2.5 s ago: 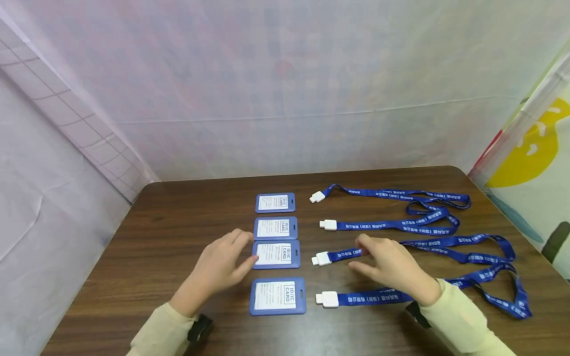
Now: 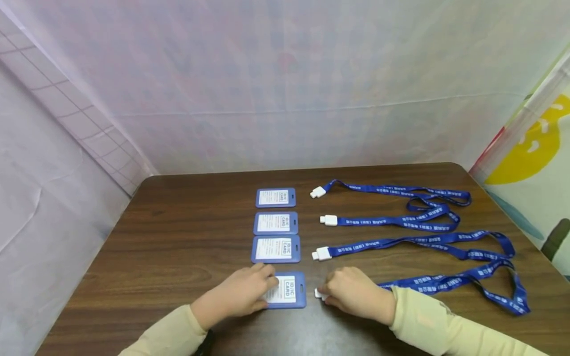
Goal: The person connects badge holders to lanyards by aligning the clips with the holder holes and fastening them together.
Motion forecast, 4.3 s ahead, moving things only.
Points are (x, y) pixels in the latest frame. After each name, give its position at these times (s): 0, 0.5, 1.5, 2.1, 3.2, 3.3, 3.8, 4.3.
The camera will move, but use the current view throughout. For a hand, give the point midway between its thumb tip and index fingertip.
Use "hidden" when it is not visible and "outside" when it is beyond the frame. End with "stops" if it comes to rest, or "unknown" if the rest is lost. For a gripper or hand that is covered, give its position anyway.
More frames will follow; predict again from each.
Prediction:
right hand: (323, 297) (321, 294) (316, 290) (313, 290) stops

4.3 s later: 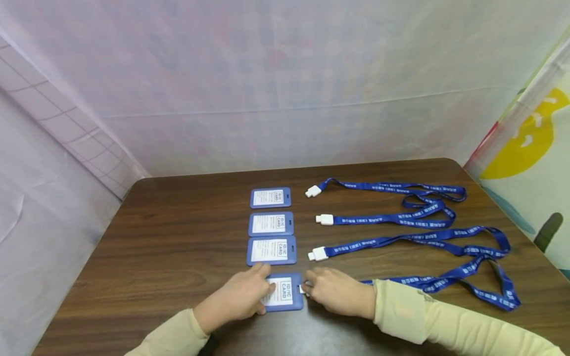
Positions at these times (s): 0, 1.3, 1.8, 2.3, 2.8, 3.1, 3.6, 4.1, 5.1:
blue lanyard with white clip: (433, 283) (398, 283) (396, 277) (412, 279) (364, 280) (361, 280) (353, 280) stops
left hand: (267, 300) (271, 305) (270, 302) (269, 302) (268, 301) (270, 296) (270, 279) (265, 276) (267, 262)
right hand: (308, 289) (283, 301) (308, 285) (341, 279) (371, 266) (363, 273) (353, 269) (335, 256) (316, 255)

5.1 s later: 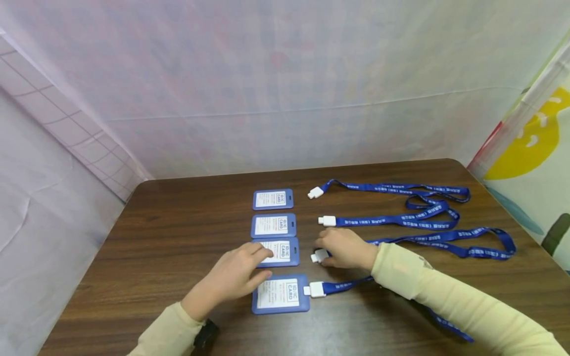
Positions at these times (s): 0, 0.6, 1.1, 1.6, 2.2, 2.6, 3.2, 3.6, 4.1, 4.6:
blue lanyard with white clip: (421, 238) (421, 238) (421, 239) (420, 239) (419, 244) (417, 244) (415, 245) (412, 244) stops
left hand: (270, 263) (264, 247) (268, 248) (268, 254) stops
right hand: (318, 257) (320, 258) (319, 258) (314, 258) (314, 256) (313, 256) (310, 253) (307, 252) (303, 252) (302, 251)

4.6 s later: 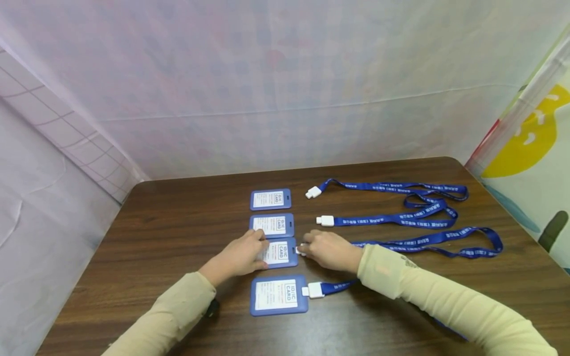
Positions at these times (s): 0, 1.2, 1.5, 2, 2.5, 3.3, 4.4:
blue lanyard with white clip: (407, 244) (403, 238) (402, 238) (403, 238) (404, 239) (424, 238) (424, 238)
left hand: (265, 258) (266, 259) (266, 259) (265, 258) (265, 248) (263, 246) (262, 235)
right hand: (299, 252) (297, 252) (297, 252) (299, 252) (310, 252) (319, 240) (321, 223)

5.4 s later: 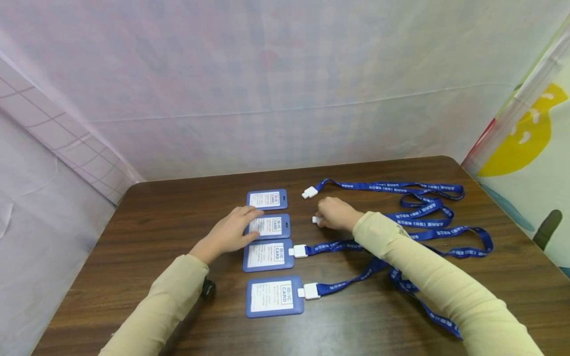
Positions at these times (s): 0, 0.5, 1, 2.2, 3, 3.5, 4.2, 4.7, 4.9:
blue lanyard with white clip: (397, 217) (397, 217) (397, 219) (393, 220) (391, 219) (389, 219) stops
right hand: (320, 223) (318, 223) (315, 223) (310, 225) (305, 224) (303, 225) stops

